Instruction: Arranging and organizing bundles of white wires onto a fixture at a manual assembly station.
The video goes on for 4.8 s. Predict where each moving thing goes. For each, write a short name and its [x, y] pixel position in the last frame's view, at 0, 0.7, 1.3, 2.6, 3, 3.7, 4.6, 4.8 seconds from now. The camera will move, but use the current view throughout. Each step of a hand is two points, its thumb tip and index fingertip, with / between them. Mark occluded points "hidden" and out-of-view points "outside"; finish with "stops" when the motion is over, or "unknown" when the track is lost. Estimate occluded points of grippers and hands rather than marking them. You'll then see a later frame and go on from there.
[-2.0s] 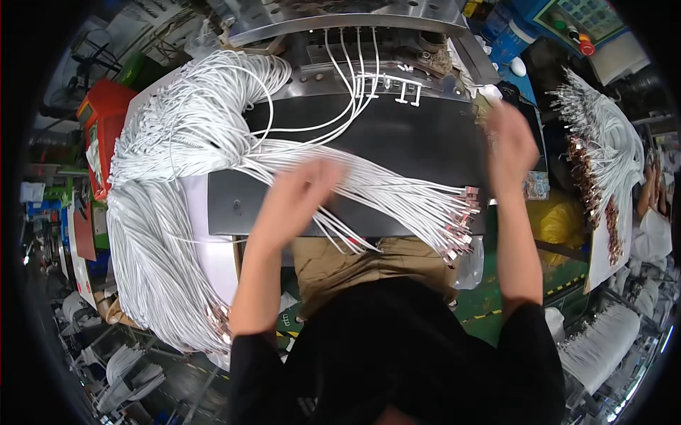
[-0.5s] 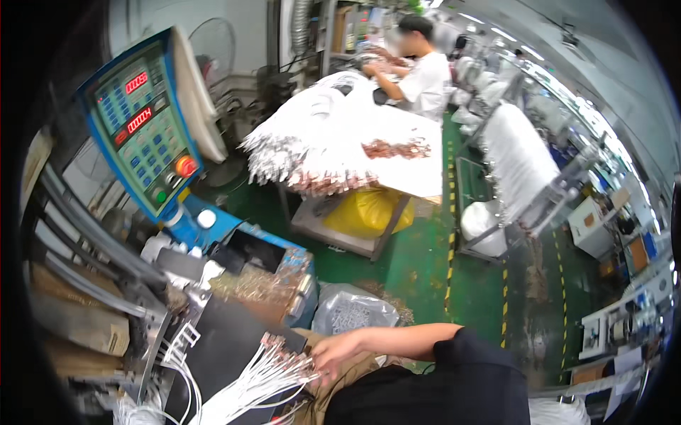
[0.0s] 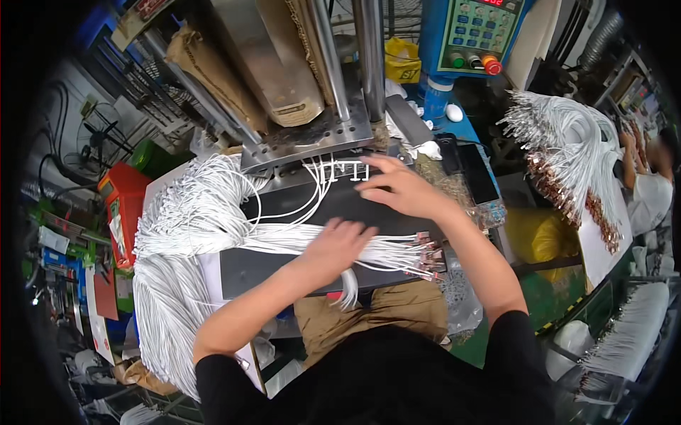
bundle of white USB cables: [372, 250] [358, 234] [340, 219] [357, 245] stops
set of four white cables: hidden hidden hidden [336, 299] [319, 299] [332, 215] [344, 224] [345, 225]
left hand: [349, 254]/[374, 230] [284, 231]/[286, 216] [297, 210]/[295, 205] [366, 270]/[378, 281] [343, 250]/[355, 253] [333, 171]/[344, 169] [360, 200]/[362, 203] [361, 199]/[363, 201]
right hand: [370, 191]/[366, 181] [471, 279]/[468, 278] [359, 189]/[340, 161] [363, 258]/[355, 249] [348, 224]/[348, 209] [367, 227]/[364, 213] [373, 174]/[364, 176] [371, 175]/[362, 174]

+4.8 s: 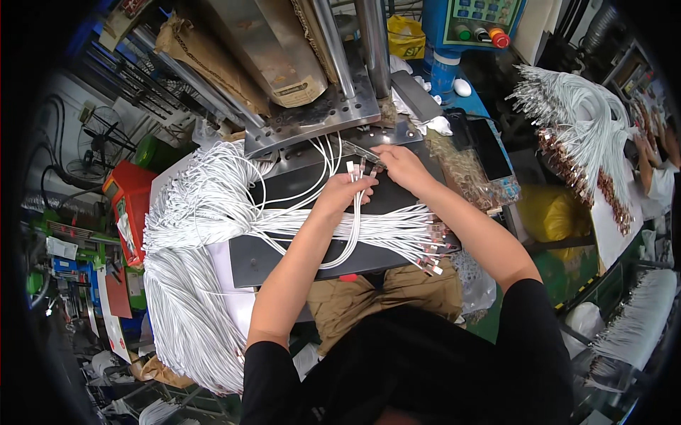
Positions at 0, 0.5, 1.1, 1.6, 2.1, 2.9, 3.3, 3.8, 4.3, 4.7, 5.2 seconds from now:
metal connector fixture bar: [364, 153] [364, 147] [369, 157] [375, 157] [379, 162] [376, 162] [361, 176] [361, 176] [361, 176] [366, 175] hidden
set of four white cables: [329, 157] [329, 157] [329, 157] [329, 157] [329, 157] [329, 157] [313, 147] [309, 149] hidden hidden hidden
set of four white cables: [356, 207] [355, 207] [361, 205] [364, 203] [367, 203] [369, 203] [373, 211] [373, 211] [373, 211] [373, 211] [337, 130]
left hand: [372, 179]/[374, 181] [364, 175]/[369, 180] [371, 176]/[377, 184] [368, 174]/[373, 184] [362, 171]/[367, 181] [362, 169]/[373, 186] [301, 142]/[300, 139] [323, 182]/[332, 179] [284, 209]/[280, 202] [313, 189]/[312, 181] [371, 153]/[360, 160]
right hand: [381, 154]/[372, 153] [384, 160]/[378, 151] [380, 167]/[375, 155] [380, 173]/[378, 161] [383, 177]/[381, 164] [388, 178]/[383, 167] [364, 131]/[366, 122] [329, 78]/[332, 63] [377, 148]/[376, 129] [414, 181]/[407, 168] [352, 84]/[361, 70]

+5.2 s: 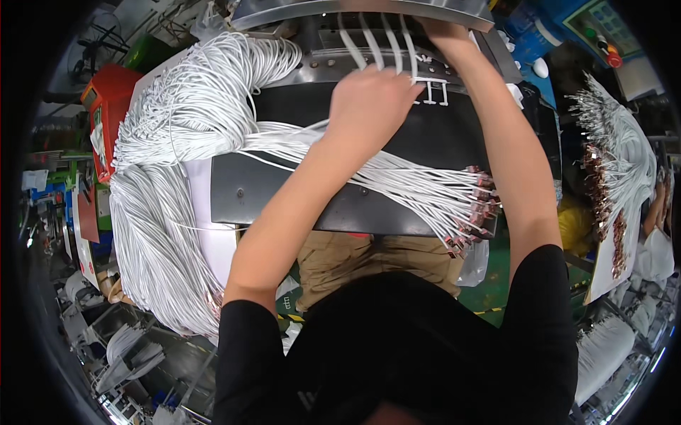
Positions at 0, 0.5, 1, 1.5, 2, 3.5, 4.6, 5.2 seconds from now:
bundle of white USB cables: [394, 177] [394, 177] [394, 177] [394, 177] [394, 177] [381, 173] [375, 176] [422, 210]
white plastic molding runner: [426, 89] [426, 89] [426, 89] [426, 89] [426, 89] [494, 257] hidden hidden
set of four white cables: [381, 51] [363, 70] [367, 75] [359, 81] stops
left hand: [417, 93]/[399, 96] [355, 44]/[345, 38] [339, 43]/[335, 16] [299, 247]/[313, 259] [293, 220]/[308, 225] [277, 159]/[282, 141] [325, 123]/[323, 122] [362, 143]/[345, 139]
right hand: [405, 7]/outside [382, 14]/[388, 16] [373, 43]/[379, 27] [485, 234]/[482, 241] [469, 240]/[478, 224] [504, 237]/[491, 247] [385, 144]/[387, 120] [467, 122]/[460, 110]

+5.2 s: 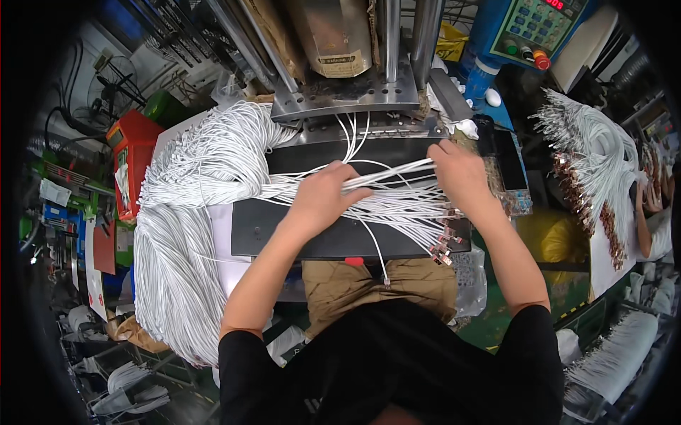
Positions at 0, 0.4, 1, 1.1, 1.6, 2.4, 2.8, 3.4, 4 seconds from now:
metal connector fixture bar: [388, 133] [388, 133] [388, 133] [388, 133] [386, 134] [396, 145] [394, 146] [400, 146] [398, 154]
set of four white cables: [394, 172] [371, 170] [389, 195] [353, 242] [366, 187] [379, 194] [380, 189] [383, 191] [384, 199]
left hand: [360, 182]/[347, 180] [359, 178]/[349, 169] [391, 201]/[399, 207] [391, 189]/[398, 195] [380, 146]/[386, 150] [403, 172]/[402, 179] [396, 163]/[397, 170] [393, 163]/[394, 170] [396, 172]/[392, 182]
right hand: [444, 159]/[436, 150] [401, 182]/[394, 167] [403, 154]/[396, 147] [385, 172]/[377, 166] [409, 141]/[404, 120] [412, 149]/[399, 151] [410, 154]/[402, 149] [406, 161]/[406, 154] [406, 174]/[408, 161]

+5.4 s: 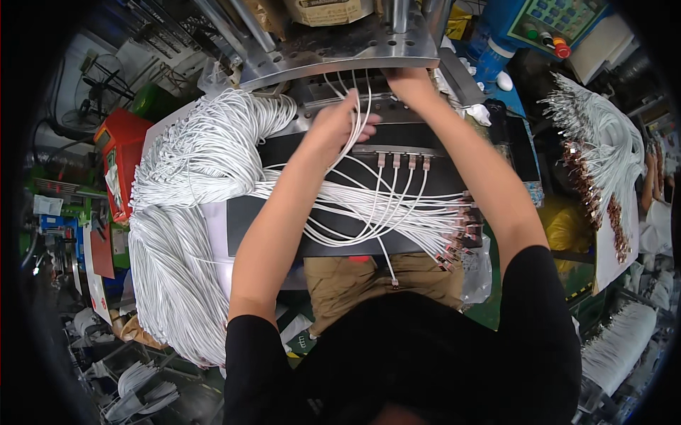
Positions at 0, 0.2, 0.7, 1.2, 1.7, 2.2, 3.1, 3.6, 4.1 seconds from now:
white plastic molding runner: hidden hidden [363, 112] [385, 138] stops
metal connector fixture bar: [396, 150] [396, 150] [396, 150] [384, 139] hidden hidden hidden hidden hidden
set of four white cables: [353, 106] [339, 105] hidden hidden hidden hidden hidden hidden hidden
set of four white cables: [397, 189] [397, 189] [397, 189] [388, 174] [350, 76] [362, 128] [346, 119] [338, 129] [338, 129]
left hand: [353, 91]/[362, 105] [351, 111]/[362, 121] [198, 164]/[205, 185] [400, 209]/[392, 206] [369, 94]/[356, 101] [371, 88]/[363, 91] [331, 96]/[325, 74] [293, 262]/[303, 266] [288, 261]/[295, 264]
right hand: [381, 63]/[384, 51] [372, 41]/[374, 29] [380, 92]/[383, 78] [423, 144]/[421, 133] [377, 32]/[380, 40] [375, 63]/[374, 51] [381, 97]/[379, 81] [447, 264]/[442, 266] [455, 273]/[453, 258]

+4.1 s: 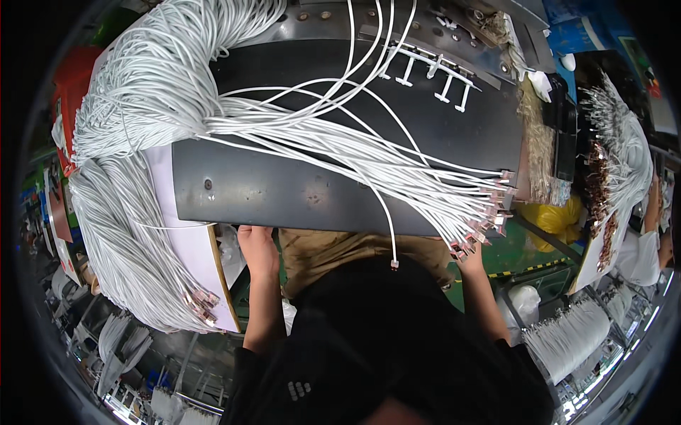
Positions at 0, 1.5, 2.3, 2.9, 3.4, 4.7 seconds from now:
bundle of white USB cables: [372, 161] [384, 158] [391, 90] [418, 146] stops
set of four white cables: hidden hidden hidden [414, 71] [415, 101] [391, 102]
left hand: [256, 208]/[265, 212] [291, 140]/[284, 104] [372, 115]/[355, 89] [325, 89]/[314, 85] [370, 109]/[357, 100] [421, 61]/[427, 67]
right hand: [448, 237]/[450, 220] [458, 229]/[456, 235] [412, 139]/[434, 76] [492, 97]/[486, 75] [469, 116]/[465, 97] [459, 77]/[465, 50]

